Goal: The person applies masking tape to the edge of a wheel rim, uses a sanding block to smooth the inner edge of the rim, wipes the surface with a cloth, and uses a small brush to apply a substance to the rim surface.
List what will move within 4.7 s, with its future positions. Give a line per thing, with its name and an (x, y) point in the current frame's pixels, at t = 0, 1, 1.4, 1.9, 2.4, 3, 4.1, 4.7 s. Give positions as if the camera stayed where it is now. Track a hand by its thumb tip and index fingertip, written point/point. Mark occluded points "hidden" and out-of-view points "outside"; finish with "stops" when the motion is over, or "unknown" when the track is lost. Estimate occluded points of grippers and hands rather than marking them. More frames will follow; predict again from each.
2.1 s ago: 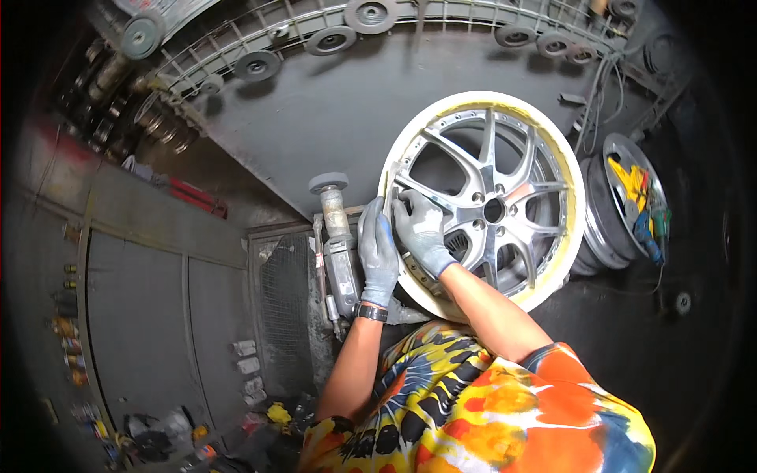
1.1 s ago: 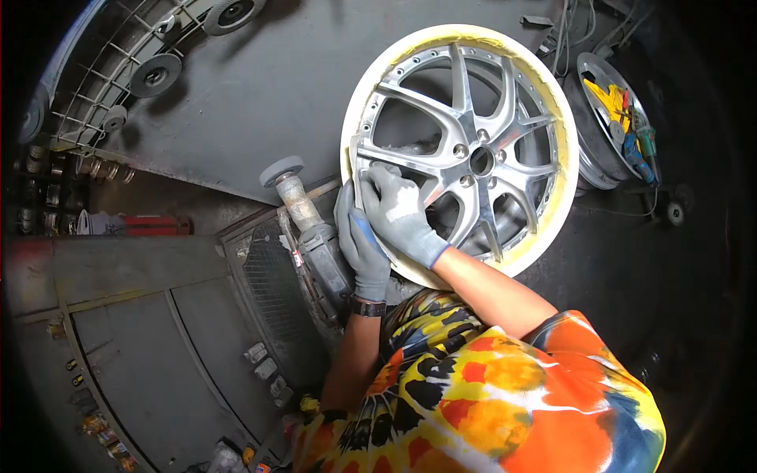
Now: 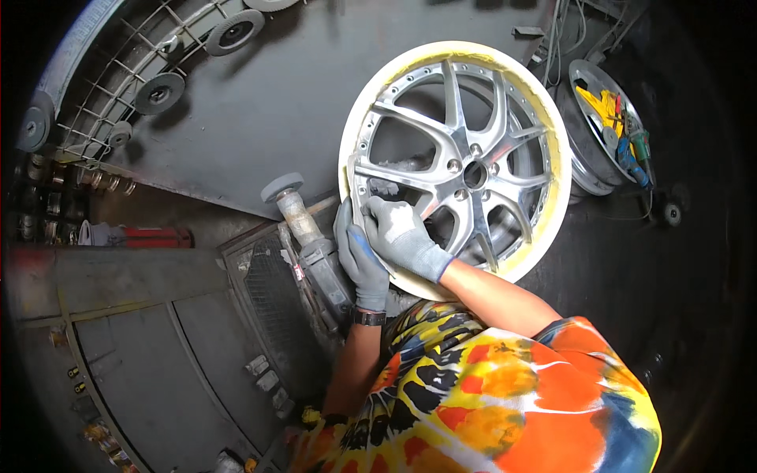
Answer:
left hand: (351, 224)/(347, 200) (357, 218)/(352, 194) (357, 219)/(353, 196) (357, 219)/(353, 195) (351, 214)/(348, 190) (353, 214)/(348, 190) (354, 218)/(350, 195) (351, 256)/(343, 237)
right hand: (362, 211)/(367, 207) (364, 205)/(371, 202) (364, 190)/(368, 183) (362, 198)/(370, 194) (363, 204)/(370, 198) (364, 207)/(367, 198) (366, 209)/(370, 204) (455, 78)/(450, 77)

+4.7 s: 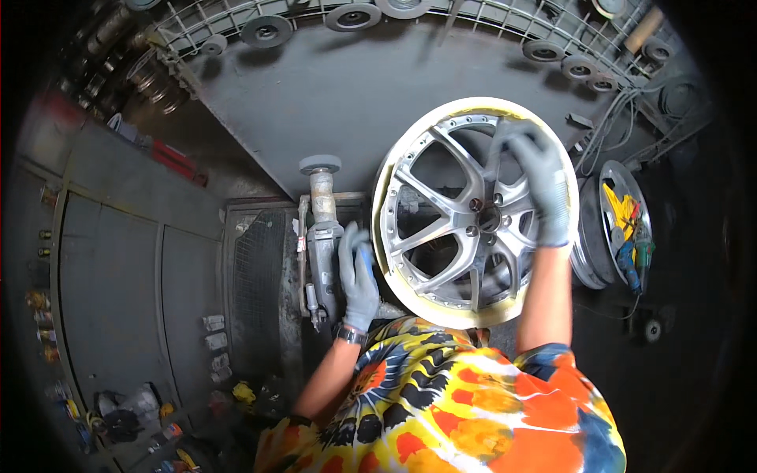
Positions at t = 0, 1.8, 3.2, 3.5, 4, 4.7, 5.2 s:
left hand: (359, 245)/(358, 228) (380, 208)/(362, 211) (383, 219)/(367, 215) stops
right hand: (507, 133)/(503, 131) (567, 172)/(559, 160) (445, 159)/(418, 150) (444, 161)/(419, 153) (450, 155)/(427, 145) (444, 160)/(418, 151) (452, 149)/(427, 139)

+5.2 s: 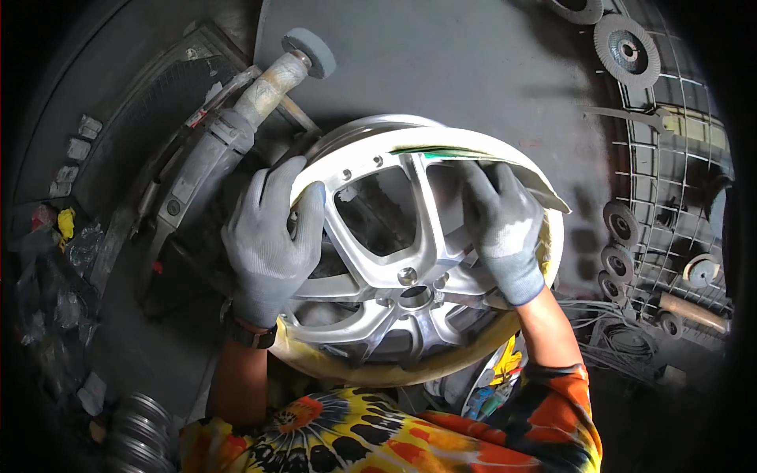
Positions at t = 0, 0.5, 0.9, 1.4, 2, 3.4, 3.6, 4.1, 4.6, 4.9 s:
silver alloy wheel rim with masking tape: (414, 296) (415, 296) (416, 297) (416, 295) (417, 296) (448, 296) (451, 303) (448, 305) (434, 300) (428, 296)
left hand: (317, 185)/(304, 158) (313, 183)/(303, 158) (315, 186)/(303, 157) (316, 183)/(305, 156) (307, 184)/(301, 157) (430, 148)/(450, 130) (432, 138)/(436, 122) (420, 123)/(420, 112) (399, 143)/(421, 95) (390, 150)/(401, 127)
right hand: (463, 192)/(456, 155) (455, 192)/(443, 160) (453, 192)/(446, 152) (462, 197)/(454, 154) (475, 197)/(469, 159) (469, 298)/(481, 274) (457, 322)/(474, 306) (450, 337)/(461, 323) (444, 198)/(445, 184) (438, 186)/(441, 160)

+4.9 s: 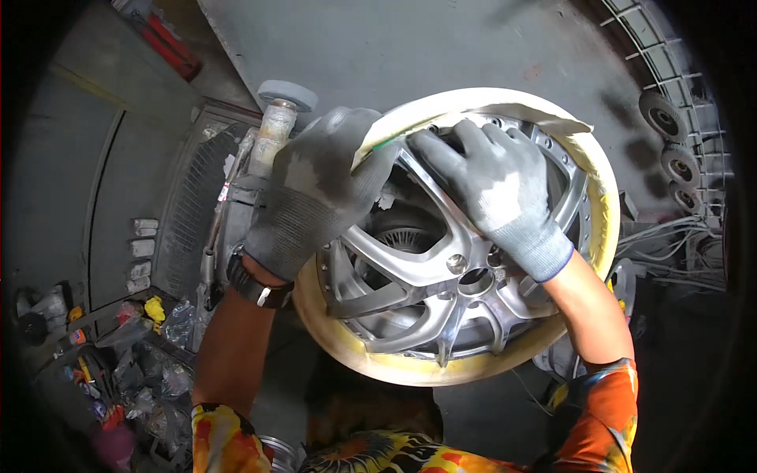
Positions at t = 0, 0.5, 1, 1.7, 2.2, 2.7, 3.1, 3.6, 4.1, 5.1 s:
silver alloy wheel rim with masking tape: (474, 280) (468, 271) (480, 268) (480, 267) (480, 272) (484, 269) (484, 269) (485, 269) (485, 270) (498, 266)
left hand: (379, 149)/(377, 123) (386, 154)/(386, 128) (384, 165)/(392, 126) (378, 164)/(384, 126) (379, 159)/(387, 128) (372, 163)/(382, 131) stops
right hand: (446, 161)/(435, 134) (464, 165)/(465, 127) (466, 164)/(463, 137) (483, 166)/(487, 137) (478, 157)/(484, 137) (499, 155)/(504, 144) (481, 159)/(486, 144) (493, 156)/(498, 141) stops

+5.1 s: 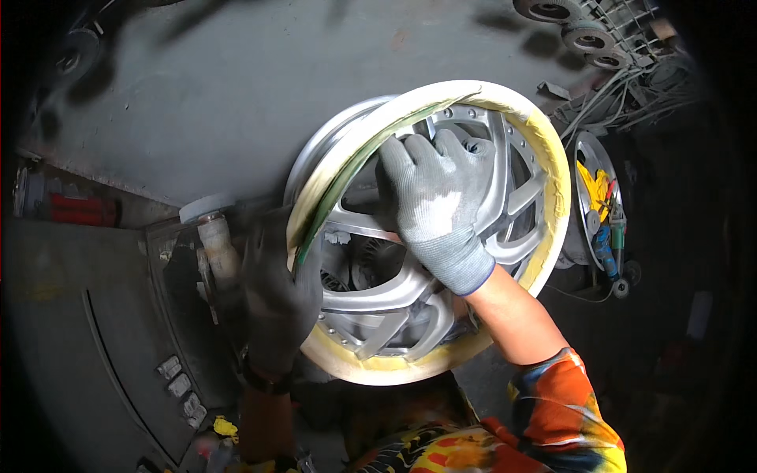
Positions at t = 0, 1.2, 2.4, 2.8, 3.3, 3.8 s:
left hand: (306, 235)/(301, 207) (307, 239)/(297, 214) stops
right hand: (401, 160)/(400, 146) (404, 160)/(407, 151) (407, 174)/(402, 125) (408, 175)/(400, 128) (403, 160)/(405, 156) (406, 153)/(407, 151)

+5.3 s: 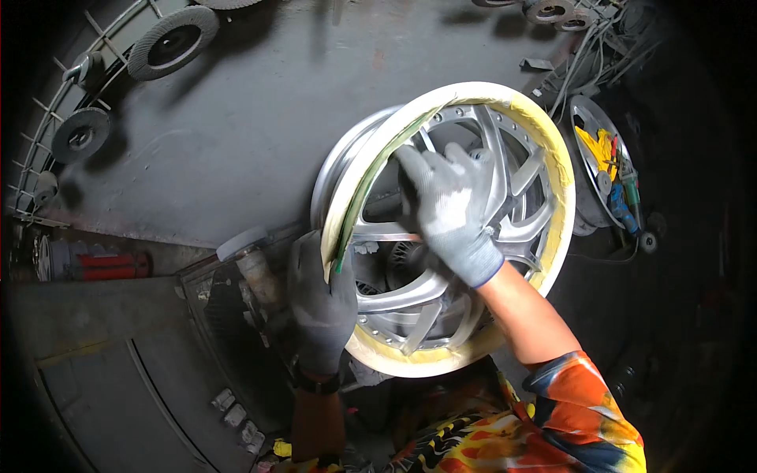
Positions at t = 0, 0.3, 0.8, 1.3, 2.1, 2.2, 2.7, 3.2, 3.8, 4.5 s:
silver alloy wheel rim with masking tape: (475, 252) (477, 251) (478, 251) (478, 250) (479, 252) (483, 246) (457, 247) (406, 249) (463, 252) (555, 248)
left hand: (344, 250)/(330, 236) (341, 250)/(330, 235) (342, 250)/(330, 233) (342, 250)/(330, 234) (340, 250)/(329, 235) (339, 247)/(318, 232) (320, 243)/(305, 229) (286, 290)/(243, 292) (476, 309)/(451, 306) (570, 268)/(571, 258)
right hand: (415, 171)/(410, 155) (409, 165)/(409, 156) (408, 170)/(406, 157) (404, 176)/(397, 162) (396, 182)/(394, 178) (386, 197)/(386, 194) (583, 250)/(583, 242) (628, 182)/(630, 186) (630, 172)/(629, 168) (596, 212)/(601, 186)

